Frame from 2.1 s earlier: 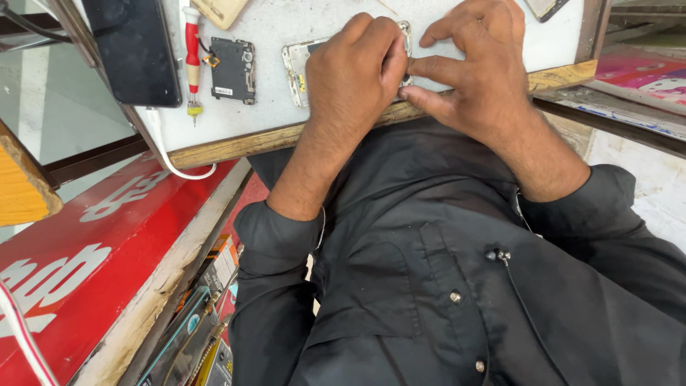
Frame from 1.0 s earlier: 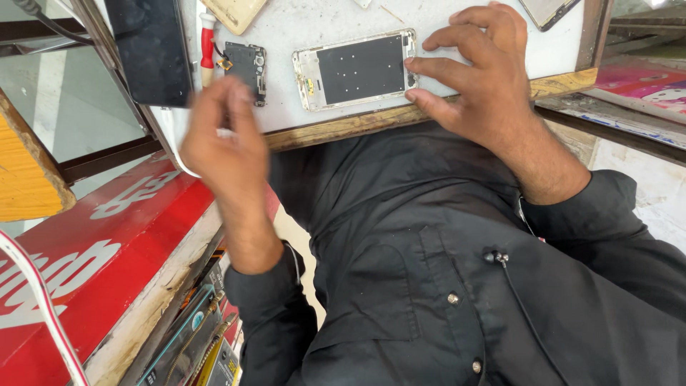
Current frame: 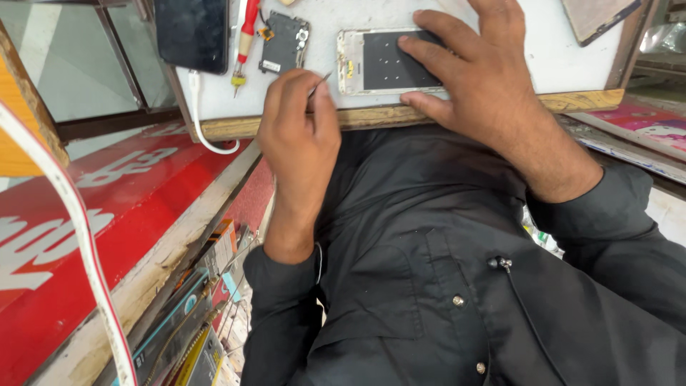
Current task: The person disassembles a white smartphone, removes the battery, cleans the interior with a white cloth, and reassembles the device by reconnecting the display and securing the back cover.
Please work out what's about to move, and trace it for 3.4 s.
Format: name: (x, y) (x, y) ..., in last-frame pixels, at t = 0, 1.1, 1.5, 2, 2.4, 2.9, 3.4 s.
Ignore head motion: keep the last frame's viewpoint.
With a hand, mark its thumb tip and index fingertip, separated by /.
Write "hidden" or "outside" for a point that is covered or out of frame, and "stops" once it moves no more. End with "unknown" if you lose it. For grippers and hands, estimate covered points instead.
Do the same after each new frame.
left hand: (322, 85)/(315, 73) (329, 56)/(326, 44) (333, 48)/(328, 36) (332, 45)/(328, 33) (333, 48)/(335, 35) (330, 46)/(331, 26) (320, 43)/(321, 30)
right hand: (413, 102)/(410, 46) (407, 112)/(405, 66) stops

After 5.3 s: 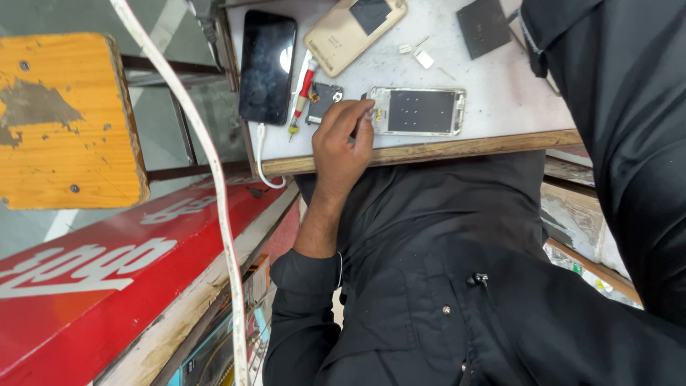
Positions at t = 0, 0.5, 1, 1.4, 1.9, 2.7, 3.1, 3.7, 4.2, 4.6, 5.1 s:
white smartphone frame with black inner panel: (416, 112) (416, 112) (416, 112) (402, 112) (536, 295) (420, 119) (404, 126) (400, 128) (396, 129) (393, 128) (390, 131)
thin dark metal scraping tool: (363, 101) (360, 101) (352, 105) (346, 111) hidden hidden hidden hidden hidden hidden hidden
left hand: (364, 115)/(369, 101) (361, 114)/(365, 102) (350, 111)/(346, 91) (340, 118)/(343, 104) (330, 120)/(330, 108) (408, 110)/(412, 97) (435, 112)/(435, 102) (425, 125)/(438, 109) (427, 138)/(440, 126) (426, 148)/(438, 137) (423, 150)/(437, 139)

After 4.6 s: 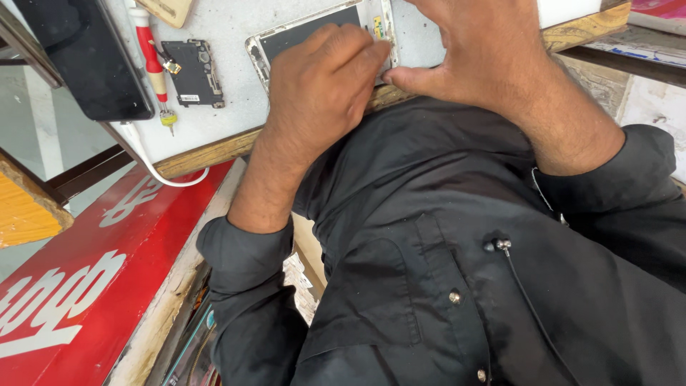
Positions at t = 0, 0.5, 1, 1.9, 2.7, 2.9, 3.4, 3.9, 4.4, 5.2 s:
left hand: (372, 69)/(384, 51) (369, 72)/(383, 54) (367, 72)/(379, 54) (371, 76)/(384, 62) (366, 44)/(378, 23) (365, 55)/(373, 44) (369, 55)/(375, 43) (359, 44)/(373, 17) (356, 40)/(373, 16) (352, 35)/(373, 11)
right hand: (396, 76)/(407, 3) (399, 72)/(423, 21) (404, 73)/(422, 20) (406, 73)/(436, 30) (407, 75)/(449, 34) (411, 72)/(458, 42) (408, 76)/(437, 29) (407, 77)/(453, 46) (408, 75)/(461, 49) (411, 74)/(457, 45)

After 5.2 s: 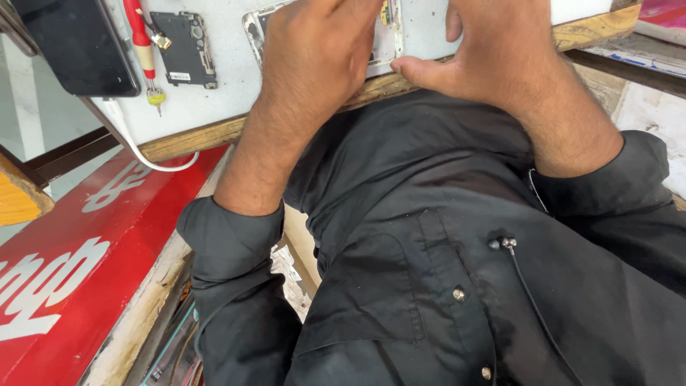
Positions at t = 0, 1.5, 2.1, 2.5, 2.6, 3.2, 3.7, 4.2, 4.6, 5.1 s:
white smartphone frame with black inner panel: (323, 36) (344, 33) (396, 227) (362, 21) (365, 19) (350, 26) stops
left hand: (356, 19)/outside (323, 49)/(326, 34) (305, 230)/(297, 232) outside (327, 0)/outside (406, 6)/outside (417, 2)/outside (424, 4)/outside outside outside
right hand: (414, 65)/(464, 36) (414, 61)/outside (543, 238)/outside (442, 70)/outside (441, 64)/outside (423, 74)/outside (415, 64)/outside (422, 60)/outside (420, 56)/outside (416, 61)/outside

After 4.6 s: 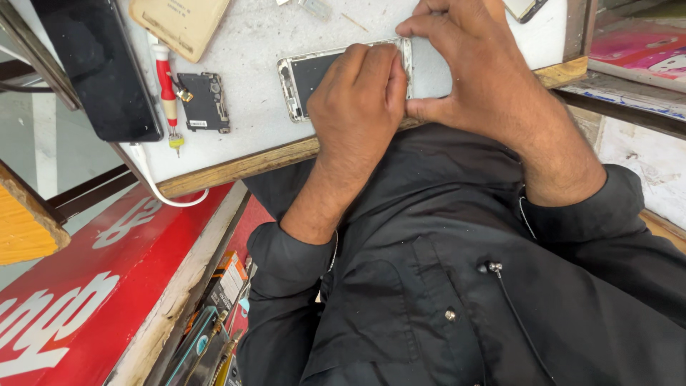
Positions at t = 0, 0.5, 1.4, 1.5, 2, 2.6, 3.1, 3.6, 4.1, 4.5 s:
thin dark metal scraping tool: hidden (383, 52) (296, 72) (297, 70) (310, 69) (311, 74) (316, 73) (306, 83) (287, 82) (262, 95)
left hand: (396, 57)/(390, 54) (385, 54)/(378, 60) (294, 79)/(284, 66) (298, 77)/(290, 66) (316, 68)/(305, 62) (318, 67)/(307, 66) (318, 67)/(309, 68) (315, 65)/(306, 65) (290, 64)/(286, 76) (265, 99)/(265, 93)
right hand: (404, 102)/(406, 35) (401, 107)/(404, 39) (382, 124)/(370, 43) (361, 123)/(347, 45) (347, 107)/(338, 47) (348, 110)/(335, 50) (344, 109)/(332, 49) (345, 110)/(330, 48) (344, 118)/(331, 48) (339, 114)/(337, 42)

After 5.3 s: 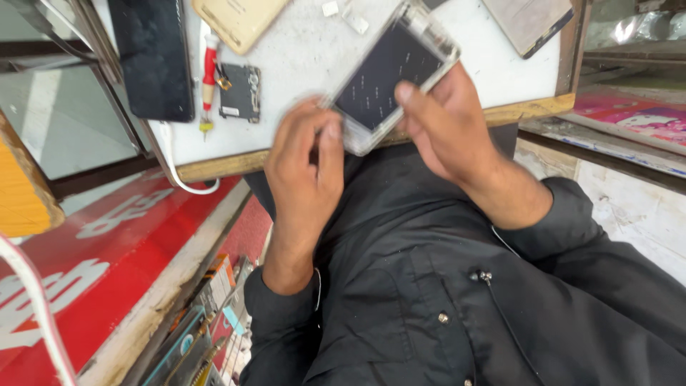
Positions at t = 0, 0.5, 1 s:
white smartphone frame with black inner panel: (390, 77) (426, 239) (362, 79)
left hand: (329, 126)/(330, 119) (345, 266)/(346, 253) (327, 87)/(325, 80)
right hand: (404, 93)/(399, 52) (460, 272)/(450, 163) (427, 110)/(423, 29)

